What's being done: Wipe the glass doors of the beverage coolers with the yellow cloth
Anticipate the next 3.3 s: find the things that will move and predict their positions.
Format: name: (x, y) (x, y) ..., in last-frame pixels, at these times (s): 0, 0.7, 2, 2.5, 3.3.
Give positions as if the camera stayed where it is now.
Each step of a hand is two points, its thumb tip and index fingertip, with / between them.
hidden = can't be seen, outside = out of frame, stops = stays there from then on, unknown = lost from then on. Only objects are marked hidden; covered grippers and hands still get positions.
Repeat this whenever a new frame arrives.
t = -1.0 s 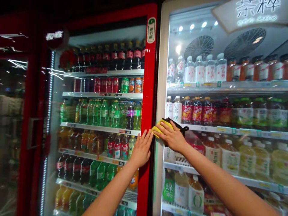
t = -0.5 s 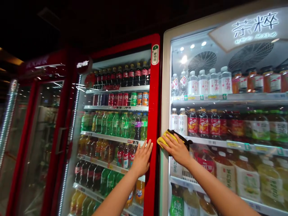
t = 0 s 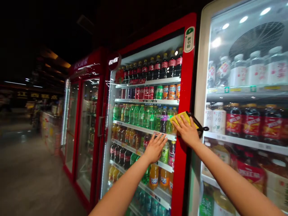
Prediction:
yellow cloth with black trim: (184, 120) (160, 138) (101, 135) (99, 136) (90, 139)
red-framed glass door of the Coca-Cola cooler: (142, 133) (142, 133) (142, 133) (142, 133) (132, 134)
left hand: (159, 153)/(167, 139) (101, 151)/(110, 141) (97, 126)/(100, 125) (102, 122)/(103, 125) (93, 124)/(93, 127)
right hand: (178, 128)/(172, 122) (153, 145)/(152, 135) (101, 136)/(101, 131) (101, 132)/(103, 132) (91, 134)/(94, 134)

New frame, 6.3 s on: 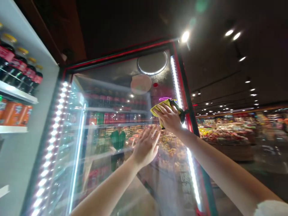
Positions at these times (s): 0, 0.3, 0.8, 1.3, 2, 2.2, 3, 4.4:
yellow cloth with black trim: (165, 110) (163, 96) (165, 90) (166, 84) (151, 96) (148, 87) (135, 92) (106, 97)
red-framed glass door of the Coca-Cola cooler: (124, 177) (124, 159) (124, 143) (126, 142) (122, 148) (121, 151) (126, 163) (127, 159)
left hand: (156, 145)/(160, 133) (155, 114)/(154, 103) (159, 113)/(158, 101) (155, 115)/(154, 102) (146, 115)/(142, 100) (140, 116)/(135, 101) (127, 123)/(124, 109) (107, 138)/(106, 123)
right hand: (159, 116)/(153, 110) (161, 95)/(157, 89) (160, 91)/(159, 83) (162, 86)/(161, 79) (145, 99)/(142, 92) (142, 90)/(141, 82) (124, 94)/(125, 90) (98, 102)/(96, 100)

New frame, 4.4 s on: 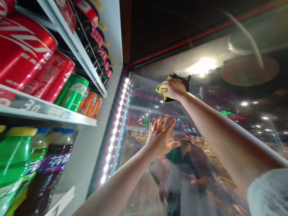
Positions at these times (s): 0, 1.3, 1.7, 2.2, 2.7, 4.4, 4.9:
yellow cloth with black trim: (172, 87) hidden (138, 101) (185, 93) (271, 78) hidden hidden
red-framed glass door of the Coca-Cola cooler: (189, 180) (168, 164) (179, 171) (198, 194) (208, 199) outside hidden
left hand: (179, 144)/(176, 120) (149, 135)/(142, 117) (149, 133)/(141, 118) (183, 125)/(178, 114) (272, 127)/(259, 107) unknown

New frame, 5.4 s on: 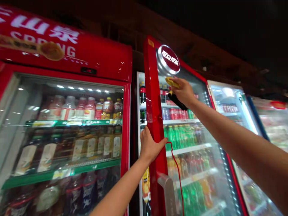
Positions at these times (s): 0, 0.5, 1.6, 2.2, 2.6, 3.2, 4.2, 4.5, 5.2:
yellow cloth with black trim: (175, 89) (167, 105) (141, 102) (142, 107) (151, 104) (162, 98) (180, 105) (186, 100) (183, 100)
red-framed glass door of the Coca-Cola cooler: (204, 168) (182, 156) (175, 148) stops
right hand: (170, 87)/(168, 80) (165, 103)/(165, 100) (134, 106)/(133, 100) (137, 109)/(135, 102) (147, 104)/(144, 99) (155, 99)/(155, 94) (178, 105)/(175, 100) (181, 101)/(180, 97) (182, 102)/(180, 97)

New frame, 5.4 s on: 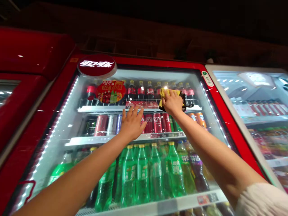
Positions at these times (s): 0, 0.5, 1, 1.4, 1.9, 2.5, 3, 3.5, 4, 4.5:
yellow cloth with black trim: (171, 98) (188, 100) (196, 101) (207, 100) (213, 100) (222, 111) (209, 101) (206, 97) (200, 102) (189, 102)
left hand: (145, 120)/(143, 109) (165, 116)/(161, 105) (184, 115)/(179, 105) (193, 115)/(188, 105) (204, 117)/(199, 108) (207, 122)/(203, 112) (198, 123)/(194, 112) (189, 121)/(185, 111) (181, 123)/(177, 113) (165, 127)/(164, 116)
right hand: (160, 99)/(162, 91) (178, 100)/(179, 92) (189, 100)/(189, 92) (201, 100)/(199, 93) (208, 98)/(208, 91) (214, 110)/(213, 101) (205, 103)/(201, 98) (198, 101)/(195, 94) (193, 104)/(190, 98) (180, 101)/(180, 95)

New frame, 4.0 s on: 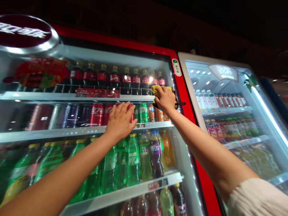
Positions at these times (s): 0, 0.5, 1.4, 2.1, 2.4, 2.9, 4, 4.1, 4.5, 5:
yellow cloth with black trim: (162, 95) (149, 95) (127, 104) (90, 98) (95, 98) (60, 99) outside outside outside outside
left hand: (135, 118)/(134, 107) (113, 123)/(116, 110) (66, 142)/(71, 119) (53, 129)/(52, 111) (38, 136)/(39, 115) outside/(5, 120) outside outside outside outside
right hand: (154, 97)/(154, 90) (138, 93)/(141, 87) (116, 106)/(116, 98) (74, 104)/(74, 93) (81, 104)/(79, 95) (45, 108)/(43, 99) outside outside outside outside

